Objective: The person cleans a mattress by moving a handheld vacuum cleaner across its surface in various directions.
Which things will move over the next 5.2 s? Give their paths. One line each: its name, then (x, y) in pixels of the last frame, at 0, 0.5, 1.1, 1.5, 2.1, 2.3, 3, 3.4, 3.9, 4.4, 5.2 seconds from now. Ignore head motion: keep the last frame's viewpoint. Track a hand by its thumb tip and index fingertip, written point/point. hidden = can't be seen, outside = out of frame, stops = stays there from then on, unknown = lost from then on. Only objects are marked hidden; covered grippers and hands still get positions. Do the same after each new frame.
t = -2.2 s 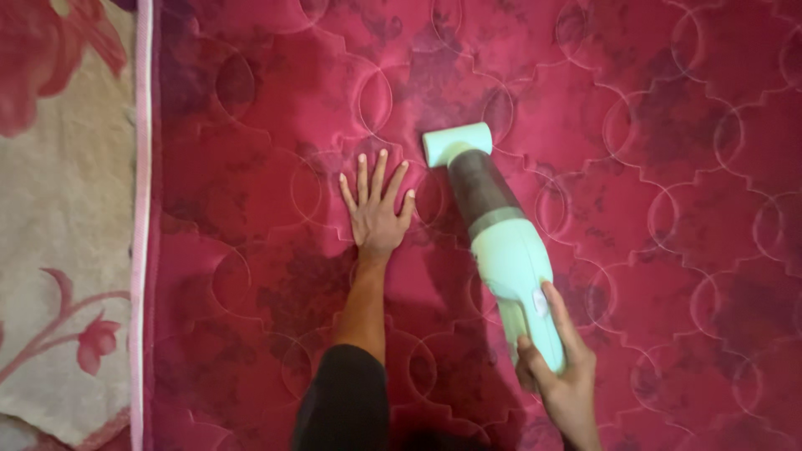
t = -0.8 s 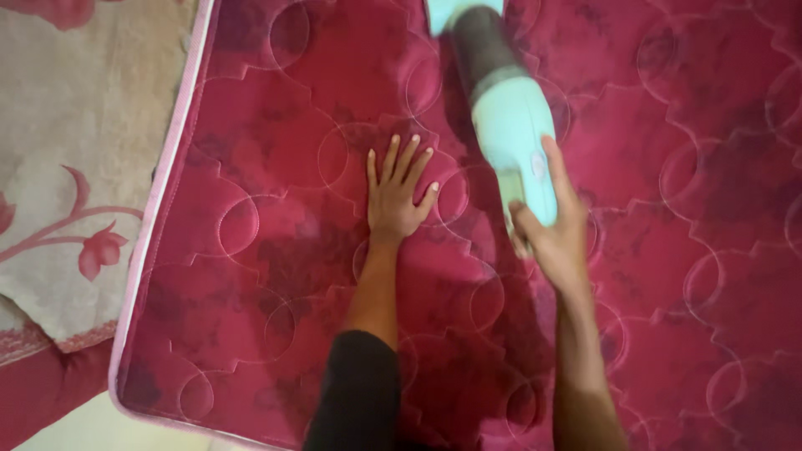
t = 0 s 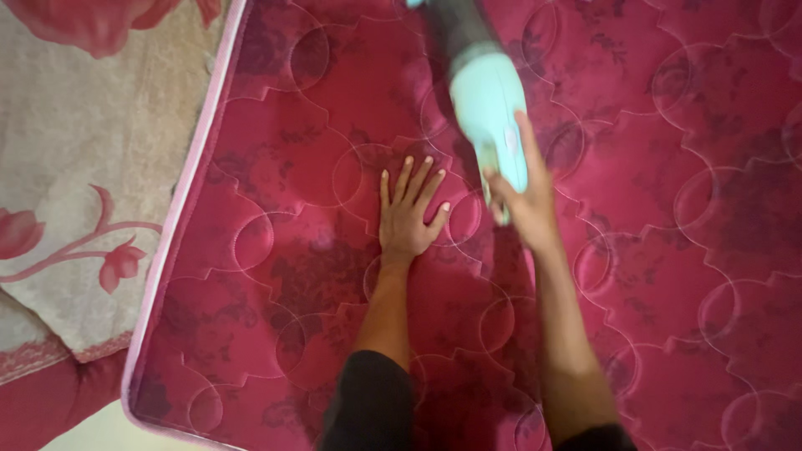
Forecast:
mint green handheld vacuum cleaner: (484, 78) (516, 297) (530, 186) (566, 320) (588, 230) (582, 307) (562, 186) (522, 270) (516, 214) (526, 262) (518, 212)
right hand: (488, 173)/(524, 113) (514, 388)/(550, 342) (521, 267)/(559, 230) outside/(599, 398) (584, 332)/(610, 289) (587, 425)/(609, 377) (563, 286)/(583, 236) (522, 376)/(540, 327) (525, 316)/(543, 265) (525, 366)/(543, 324) (477, 289)/(511, 264)

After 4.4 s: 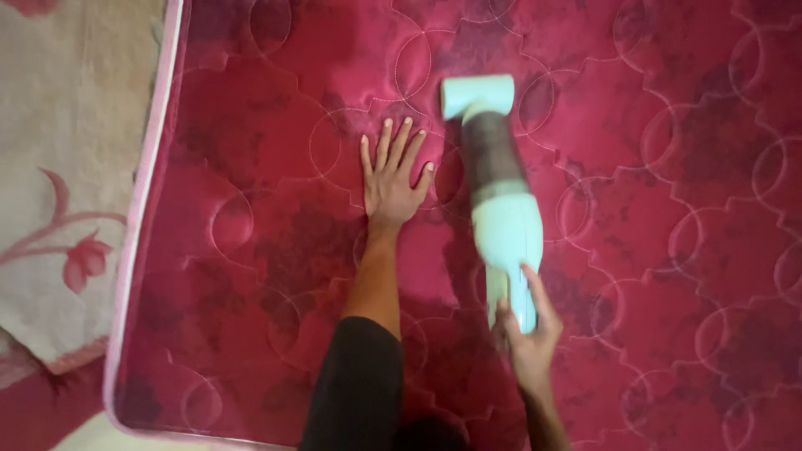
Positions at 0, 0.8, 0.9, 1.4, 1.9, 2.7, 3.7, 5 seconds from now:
mint green handheld vacuum cleaner: (505, 209) (496, 158) (515, 118) outside (549, 20) (473, 217) outside outside
left hand: (429, 165)/(421, 130) (428, 169)/(421, 133) (426, 166)/(421, 130) (429, 165)/(424, 129) (430, 161)/(424, 125) (426, 160)/(421, 125) (362, 336)/(366, 302) outside/(422, 422)
right hand: (506, 308)/(522, 268) (458, 237)/(491, 210) (471, 199)/(504, 174) (565, 51)/(610, 14) (511, 104)/(545, 77) (431, 285)/(455, 267) outside outside

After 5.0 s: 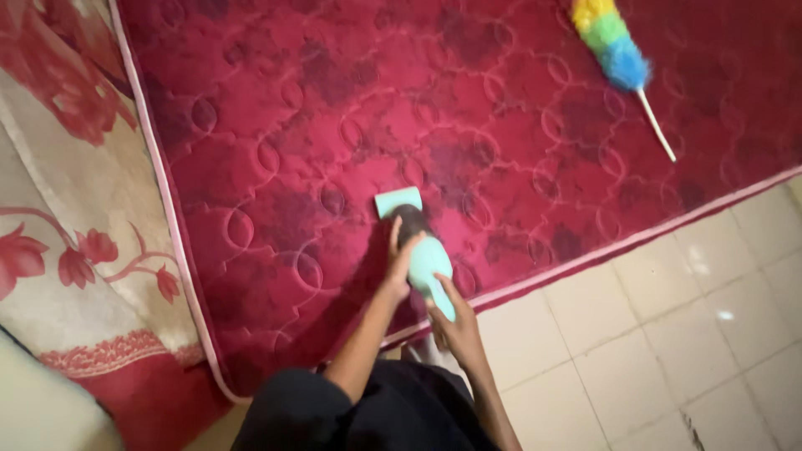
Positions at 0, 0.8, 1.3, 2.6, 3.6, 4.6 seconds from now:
mint green handheld vacuum cleaner: (425, 252) (501, 299) (542, 348) (616, 313) (606, 269) (567, 268)
left hand: (422, 238)/(401, 219) (491, 282)/(473, 258) (520, 327)/(492, 307) (600, 292)/(572, 274) (593, 257)/(583, 243) (555, 259)/(523, 249)
right hand: (427, 304)/(433, 277) (511, 363)/(518, 326) (580, 413)/(569, 372) (649, 365)/(643, 332) (606, 300)/(614, 280) (611, 296)/(585, 271)

